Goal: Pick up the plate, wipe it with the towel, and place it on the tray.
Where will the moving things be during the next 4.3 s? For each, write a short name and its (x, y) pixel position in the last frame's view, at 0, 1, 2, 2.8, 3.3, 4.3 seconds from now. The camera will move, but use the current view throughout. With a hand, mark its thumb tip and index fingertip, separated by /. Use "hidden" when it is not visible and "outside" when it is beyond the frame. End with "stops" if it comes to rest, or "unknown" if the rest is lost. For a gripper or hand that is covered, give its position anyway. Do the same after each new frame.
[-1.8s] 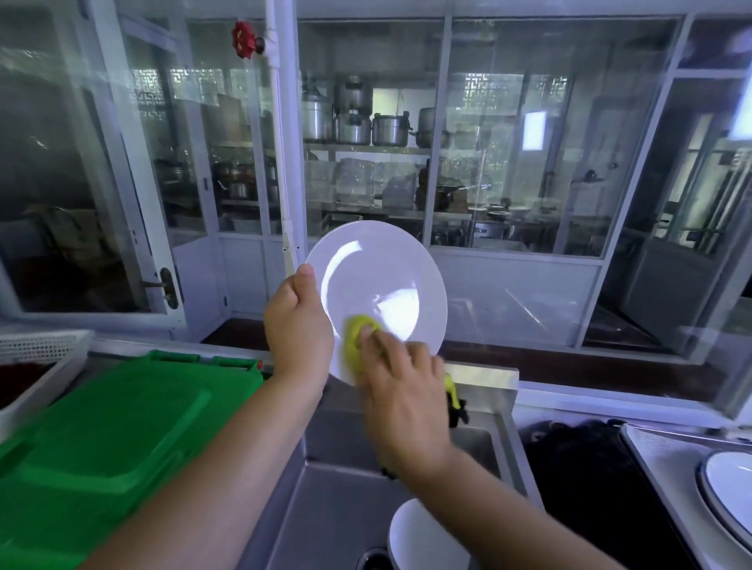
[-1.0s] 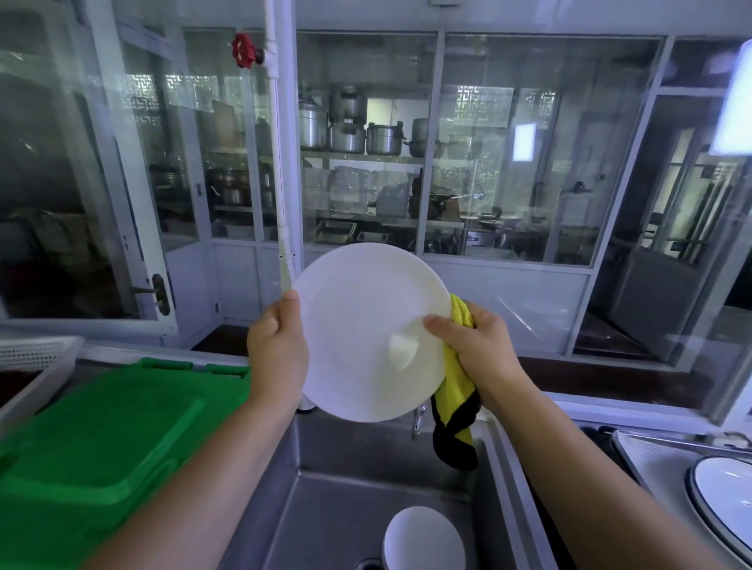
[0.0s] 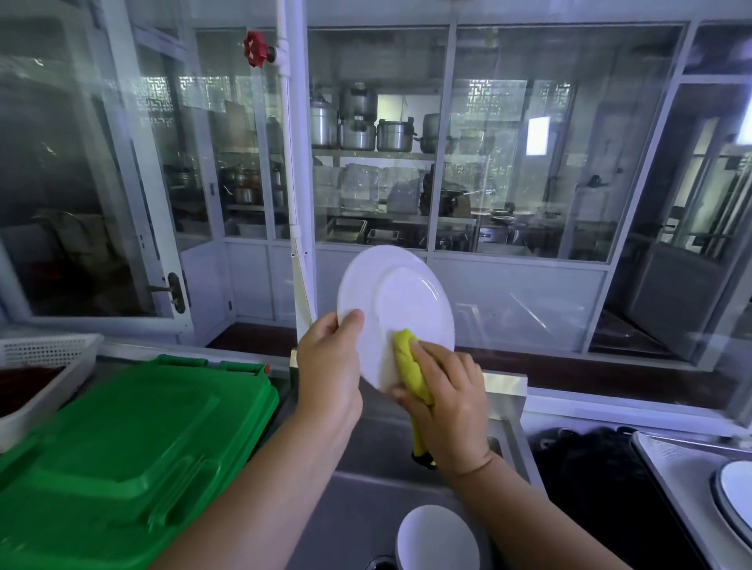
white plate: (395, 320) (384, 323) (384, 351) (391, 322) (390, 340) (397, 341)
yellow towel with black trim: (412, 374) (375, 323) (415, 342) (453, 341) (426, 331) (425, 323)
left hand: (361, 308)/(359, 334) (332, 287)/(335, 304) (364, 313)/(344, 347) (353, 294)/(347, 311) (377, 292)/(351, 326) (379, 285)/(358, 325)
right hand: (392, 372)/(411, 338) (378, 335)/(372, 310) (408, 280)/(398, 253) (464, 265)/(454, 261) (401, 270)/(395, 246) (408, 274)/(407, 243)

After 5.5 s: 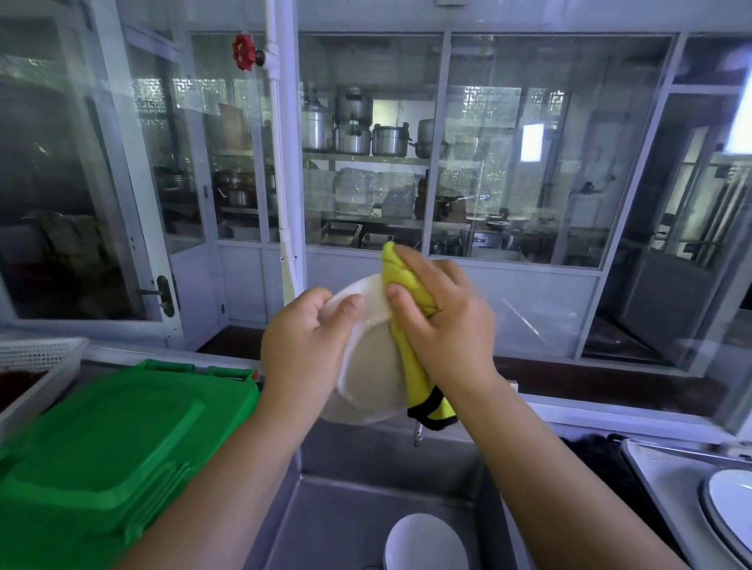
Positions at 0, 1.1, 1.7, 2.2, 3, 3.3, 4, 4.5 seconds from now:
white plate: (374, 349) (401, 340) (448, 352) (502, 403) outside outside outside outside
yellow towel with black trim: (414, 343) (472, 376) (540, 391) (581, 444) outside outside outside outside
left hand: (359, 296)/(329, 326) (368, 294)/(375, 322) (429, 303)/(424, 342) (483, 347)/(471, 386) outside outside outside outside
right hand: (396, 281)/(396, 245) (471, 323)/(487, 295) (529, 365)/(518, 337) (582, 412)/(595, 376) outside outside outside outside

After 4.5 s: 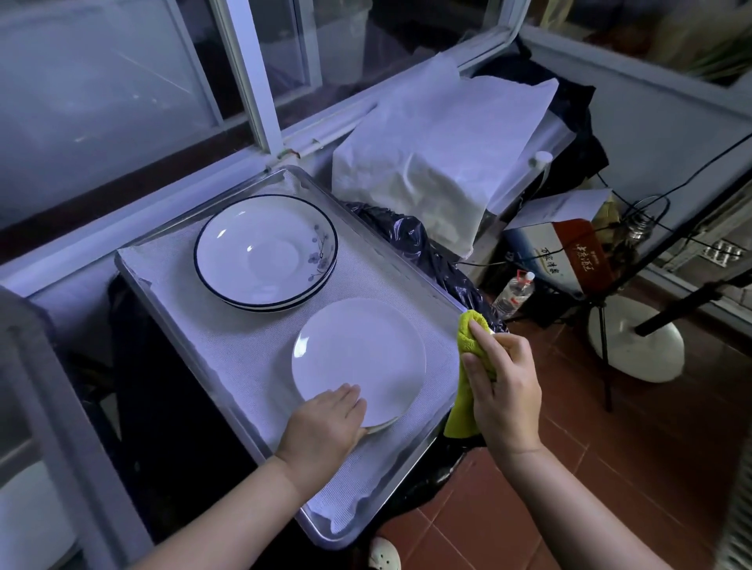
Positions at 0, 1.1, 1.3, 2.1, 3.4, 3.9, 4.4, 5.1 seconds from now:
white plate: (358, 361) (413, 344) (413, 344) hidden hidden hidden hidden hidden
white plate: (33, 517) (33, 517) (33, 517) (23, 517) outside hidden hidden hidden
yellow towel with black trim: (468, 376) outside outside outside outside hidden hidden hidden
left hand: (360, 422)/(360, 410) outside outside outside unknown
right hand: (468, 352)/(470, 324) outside outside outside outside unknown

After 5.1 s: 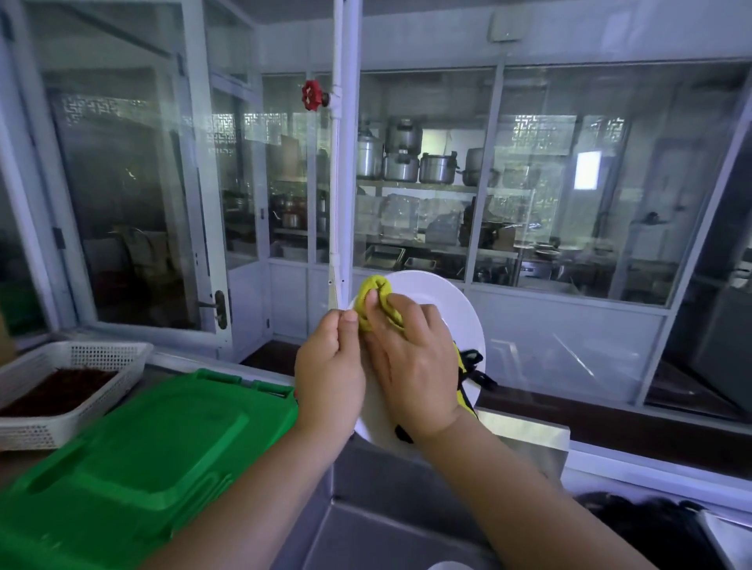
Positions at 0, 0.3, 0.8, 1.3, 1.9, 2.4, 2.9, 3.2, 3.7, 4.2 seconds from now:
white plate: (421, 353) (392, 352) (389, 348) (409, 350) (454, 397) (427, 374) (442, 402) (441, 352) (435, 387) (429, 350)
yellow towel with black trim: (378, 303) (438, 323) (441, 365) (387, 410) (425, 307) (476, 393) (457, 319) (482, 367) (483, 375) (490, 391)
left hand: (346, 309)/(361, 337) (333, 302)/(344, 335) (323, 299)/(338, 332) (345, 304)/(360, 333) (399, 325)/(404, 358) (371, 333)/(371, 372) (411, 322)/(388, 364) (384, 313)/(386, 363) (410, 312)/(377, 349) (363, 300)/(365, 337)
right hand: (374, 319)/(371, 292) (441, 297)/(445, 269) (436, 342)/(433, 314) (384, 427)/(376, 394) (418, 312)/(427, 278) (482, 317)/(496, 287) (441, 315)/(444, 284) (501, 298)/(522, 262) (470, 317)/(481, 282) (489, 348)/(528, 314)

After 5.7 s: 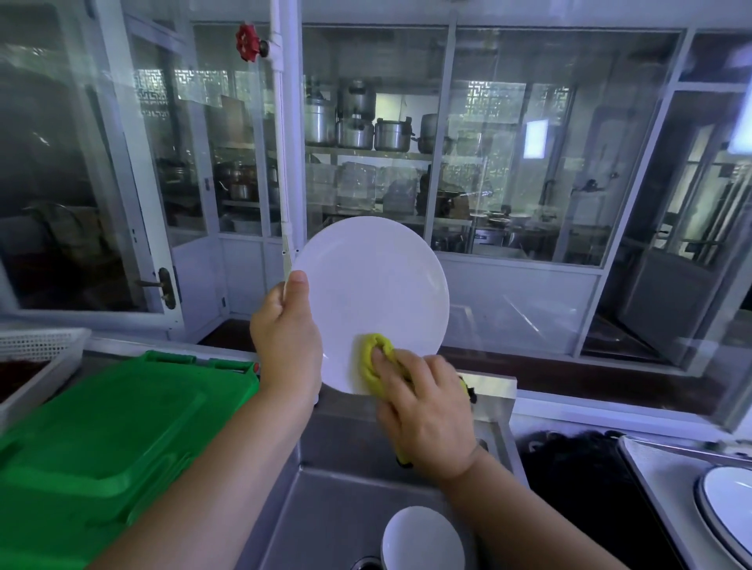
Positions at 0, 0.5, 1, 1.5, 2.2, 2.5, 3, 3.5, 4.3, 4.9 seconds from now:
white plate: (369, 304) (375, 320) (385, 321) (360, 320) (359, 315) (379, 324) (377, 331) (385, 354) (404, 339) (420, 335)
yellow towel with black trim: (378, 362) (451, 373) (437, 389) (377, 381) (389, 369) (401, 292) (414, 299) (415, 294) (437, 331) (484, 368)
left hand: (293, 270)/(317, 294) (301, 273)/(308, 315) (377, 314)/(342, 292) (347, 303)/(337, 329) (330, 296)/(332, 295) (348, 303)/(351, 301) (350, 302)/(348, 306) (378, 320)/(368, 332) (400, 321)/(381, 342) (400, 298)/(395, 310)
right hand: (384, 382)/(379, 345) (432, 312)/(439, 300) (441, 320)/(441, 311) (361, 373)/(377, 344) (390, 363)/(381, 335) (398, 305)/(401, 280) (410, 314)/(414, 288) (411, 291)/(411, 264) (451, 287)/(453, 250) (496, 290)/(499, 276)

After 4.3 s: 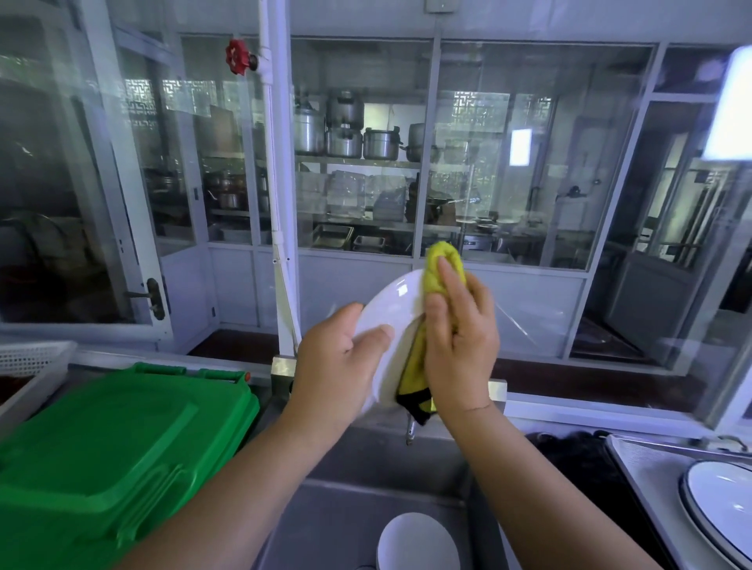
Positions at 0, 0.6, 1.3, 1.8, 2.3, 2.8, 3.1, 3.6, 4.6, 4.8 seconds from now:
white plate: (394, 343) (410, 339) (409, 314) (410, 352) (409, 315) (402, 350) (402, 369) (394, 321) (362, 334) (358, 346)
yellow towel with black trim: (425, 335) (472, 369) (449, 368) (472, 369) (448, 367) (464, 378) (428, 320) (437, 392) (362, 334) (374, 392)
left hand: (390, 325)/(371, 346) (389, 304)/(385, 315) (381, 305)/(365, 327) (377, 308)/(367, 336) (371, 298)/(358, 342) (383, 306)/(369, 326) (399, 325)/(385, 349) (348, 290)/(364, 297) (319, 293)/(328, 305) (320, 309)/(329, 319)
right hand: (438, 292)/(439, 257) (481, 294)/(484, 280) (489, 297)/(465, 286) (478, 289)/(470, 271) (490, 296)/(477, 275) (476, 304)/(466, 295) (418, 296)/(418, 263) (454, 340)/(481, 317) (353, 351)/(354, 317) (369, 405)/(366, 377)

